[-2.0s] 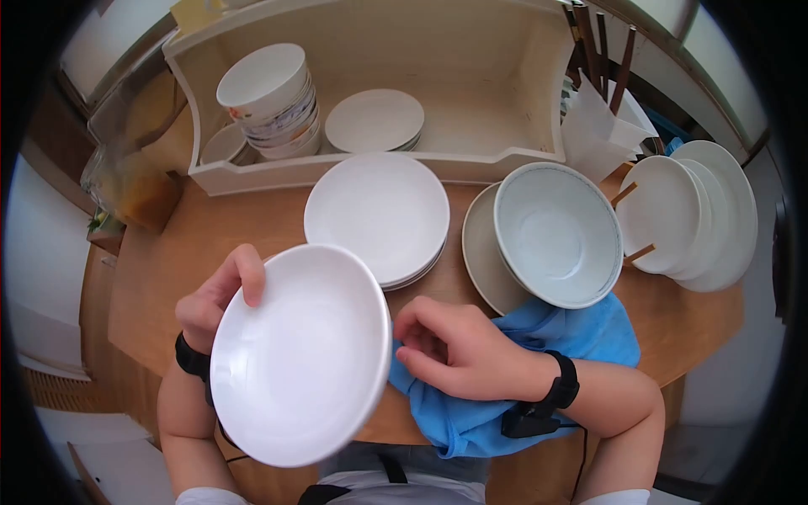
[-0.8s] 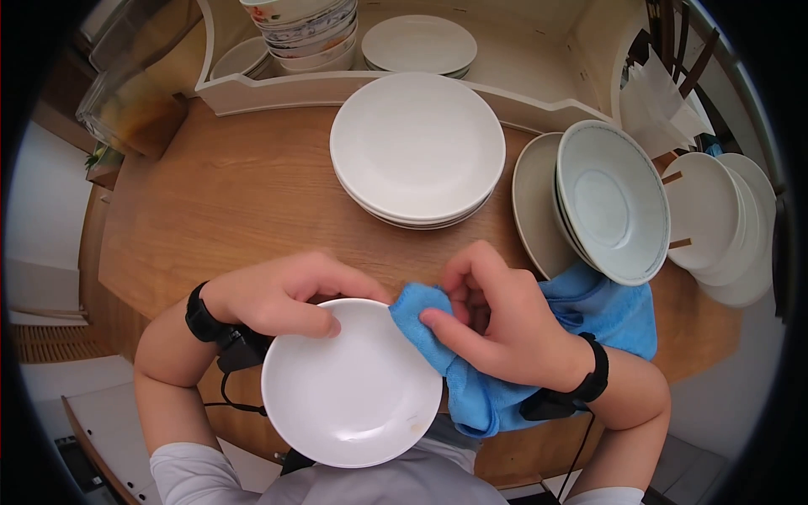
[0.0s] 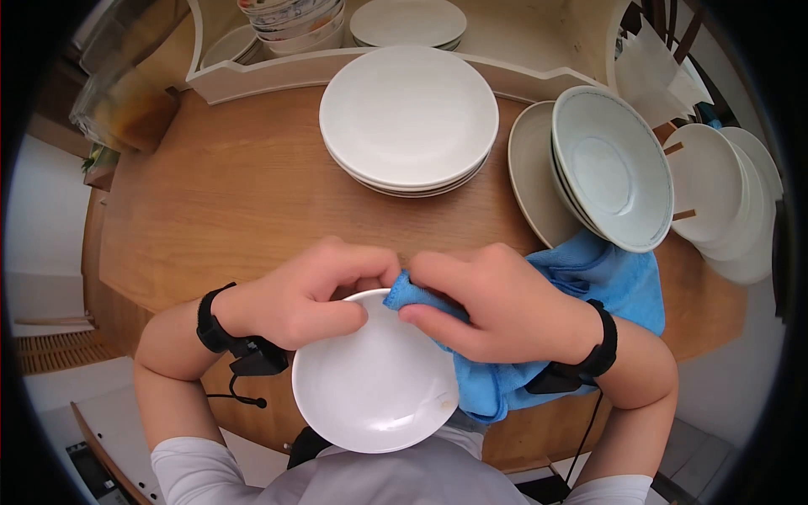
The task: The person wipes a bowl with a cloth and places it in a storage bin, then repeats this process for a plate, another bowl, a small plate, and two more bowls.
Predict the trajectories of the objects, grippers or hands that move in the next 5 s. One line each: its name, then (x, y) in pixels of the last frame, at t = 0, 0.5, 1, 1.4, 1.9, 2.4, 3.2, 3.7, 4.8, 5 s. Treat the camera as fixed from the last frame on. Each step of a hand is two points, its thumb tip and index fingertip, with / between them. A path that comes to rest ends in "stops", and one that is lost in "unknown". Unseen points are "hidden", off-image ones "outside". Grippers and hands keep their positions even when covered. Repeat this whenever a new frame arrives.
shallow white bowl: (375, 371) (389, 345) (381, 292) (389, 348) (379, 289) (378, 318) (374, 320) (370, 291) (372, 280) (373, 281)
blue cloth: (511, 372) (524, 360) (519, 349) (513, 363) (514, 342) (515, 345) (513, 349) (518, 338) stops
left hand: (355, 316)/(387, 302) (351, 258)/(375, 261) (319, 256)/(362, 232) (373, 301)/(414, 300) (265, 241)/(357, 219) (284, 261)/(408, 264) (312, 249)/(380, 295) (229, 375)/(372, 192) (221, 382)/(363, 186) (225, 370)/(361, 202)
right hand: (417, 316)/(438, 299) (445, 301)/(464, 295) (451, 273)/(470, 269) (441, 315)/(457, 304) (456, 264)/(462, 262) (446, 282)/(470, 277) (449, 283)/(481, 279) (453, 261)/(451, 256) (451, 256)/(463, 257) (457, 266)/(472, 268)

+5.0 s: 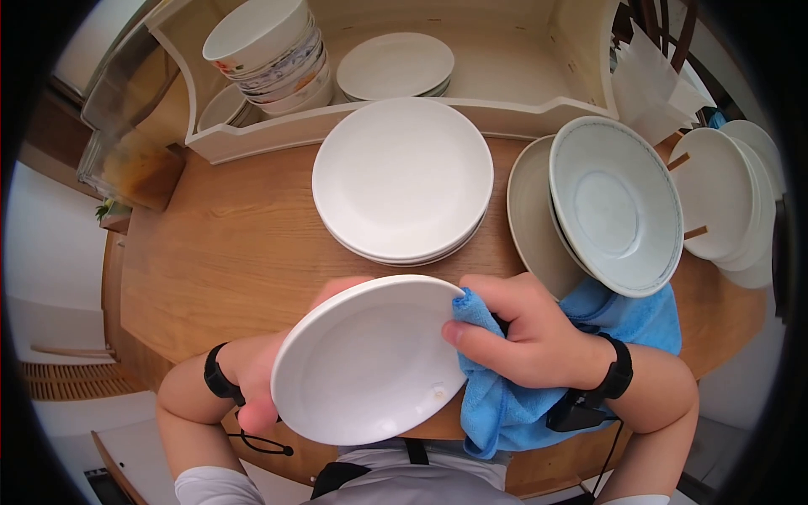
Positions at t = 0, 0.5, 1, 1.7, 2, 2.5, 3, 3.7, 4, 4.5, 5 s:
shallow white bowl: (370, 360) (389, 365) (390, 368) (380, 360) (394, 381) (368, 316) (390, 378) (376, 330) (385, 371) (370, 338) (337, 293)
left hand: (243, 439)/(356, 280) (348, 421)/(397, 317) (341, 375)/(373, 320) (273, 326)/(370, 307) (351, 389)/(392, 362) (296, 360)/(363, 313) (346, 396)/(395, 343) (327, 385)/(372, 296) (317, 407)/(395, 340) (307, 359)/(356, 297) (233, 320)/(300, 265)
right hand: (453, 338)/(469, 335) (451, 332)/(477, 328) (449, 336)/(476, 329) (450, 325)/(471, 321) (448, 348)/(479, 333) (450, 323)/(458, 314) (446, 351)/(480, 338) (453, 321)/(464, 312) (449, 344)/(474, 339) (447, 342)/(471, 328) (446, 350)/(456, 335)

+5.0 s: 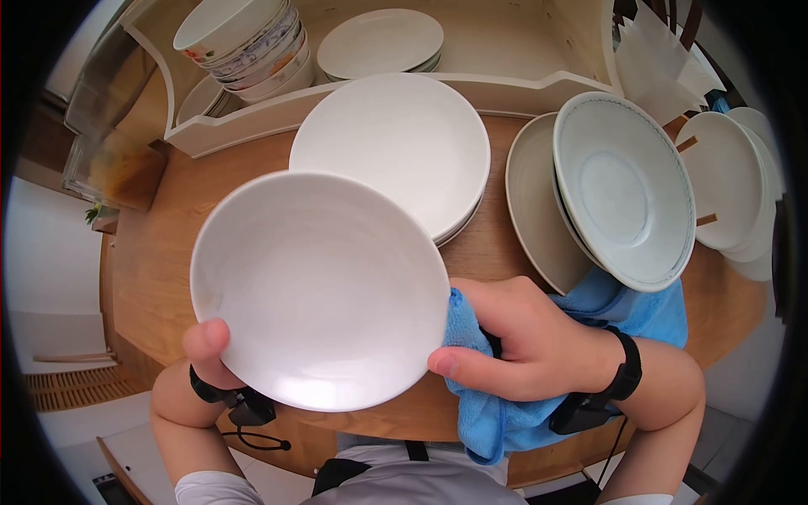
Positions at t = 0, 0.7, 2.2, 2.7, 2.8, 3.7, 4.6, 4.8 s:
shallow white bowl: (319, 292) (345, 342) hidden (364, 321) (366, 325) (487, 232) (388, 19) (378, 29)
left hand: (207, 327)/(280, 262) (208, 350)/(297, 291) unknown
right hand: (440, 357)/(451, 338) (453, 332)/(453, 322) unknown

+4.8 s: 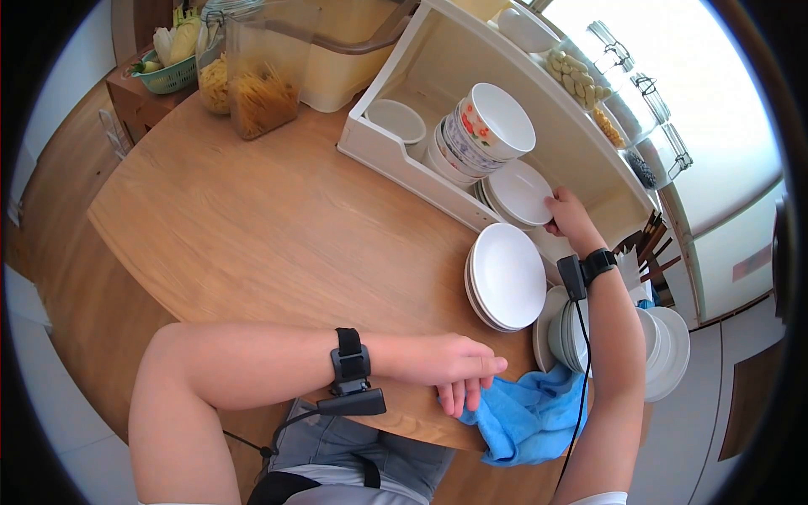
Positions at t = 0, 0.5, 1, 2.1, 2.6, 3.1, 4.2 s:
blue cloth: (528, 415) (528, 415) (528, 415) (554, 404) (565, 415) (563, 417) (548, 428)
flat white plate: (509, 275) (509, 275) (509, 275) (509, 275) (511, 276) (511, 282) (458, 424)
left hand: (504, 358)/(481, 387) (503, 362)/(483, 390) (498, 365)/(482, 390) (487, 276)/(478, 276) (499, 275)/(476, 281) (501, 279)/(479, 288) (494, 379)/(484, 371)
right hand: (547, 199)/(546, 202) (540, 205)/(543, 210) (552, 212)/(560, 225) (486, 397)/(494, 383) (504, 388)/(509, 378) (505, 387)/(511, 376) (533, 376)/(523, 376)

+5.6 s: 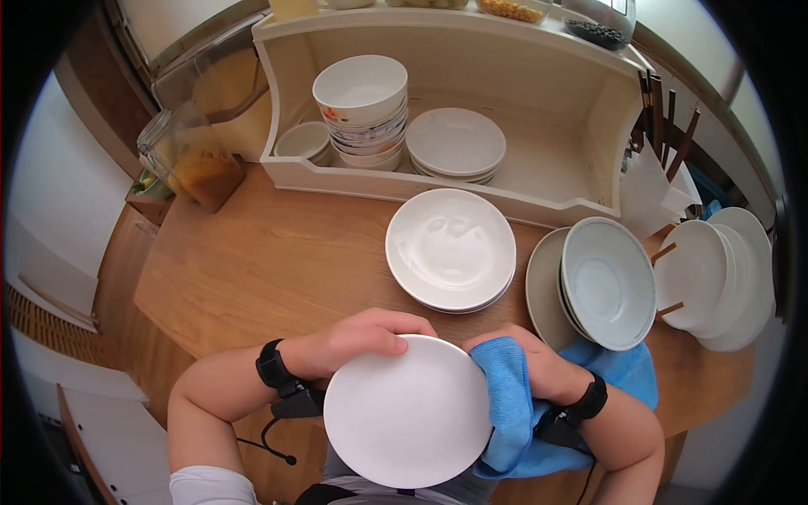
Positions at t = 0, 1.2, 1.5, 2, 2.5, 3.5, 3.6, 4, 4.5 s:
flat white plate: (408, 410) (420, 414) (417, 408) (422, 384) (423, 412) (422, 417) (422, 407) (419, 353) (420, 402)
left hand: (409, 351)/(437, 356) (413, 355)/(437, 356) (409, 350)/(437, 350) (394, 348)/(418, 349) (404, 377)/(421, 386) (410, 410)/(433, 392) (413, 396)/(432, 381) (381, 340)/(403, 310) (401, 378)/(421, 374)
right hand: (473, 362)/(468, 378) (458, 376)/(458, 385) (456, 378)/(459, 386) (466, 358)/(466, 375) (465, 371)/(459, 381) (458, 384)/(454, 385) (463, 371)/(452, 373) (478, 343)/(452, 348) (465, 363)/(448, 369)

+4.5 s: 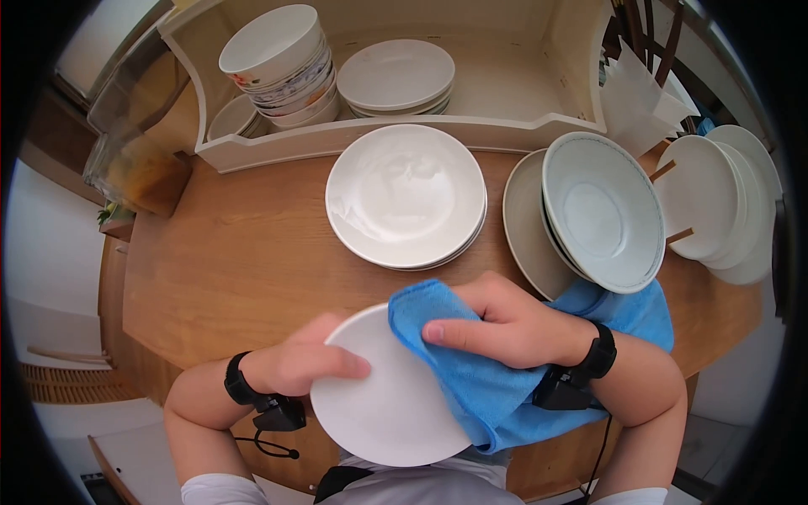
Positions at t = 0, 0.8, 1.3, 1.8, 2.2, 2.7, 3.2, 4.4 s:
flat white plate: (393, 384) (402, 395) (366, 302) (395, 387) (377, 323) (379, 323) (387, 343) (384, 355)
left hand: (365, 360)/(393, 347) (366, 404)/(413, 341) (308, 313)/(346, 262) (361, 387)/(404, 323) (325, 321)/(362, 274) (322, 336)/(366, 286) (330, 343)/(372, 301) (326, 393)/(381, 334)
right hand: (431, 338)/(417, 341) (436, 346)/(419, 346) (443, 299)/(416, 309) (435, 332)/(419, 339) (442, 300)/(419, 309) (448, 294)/(420, 304) (442, 294)/(416, 303) (440, 301)/(412, 307)

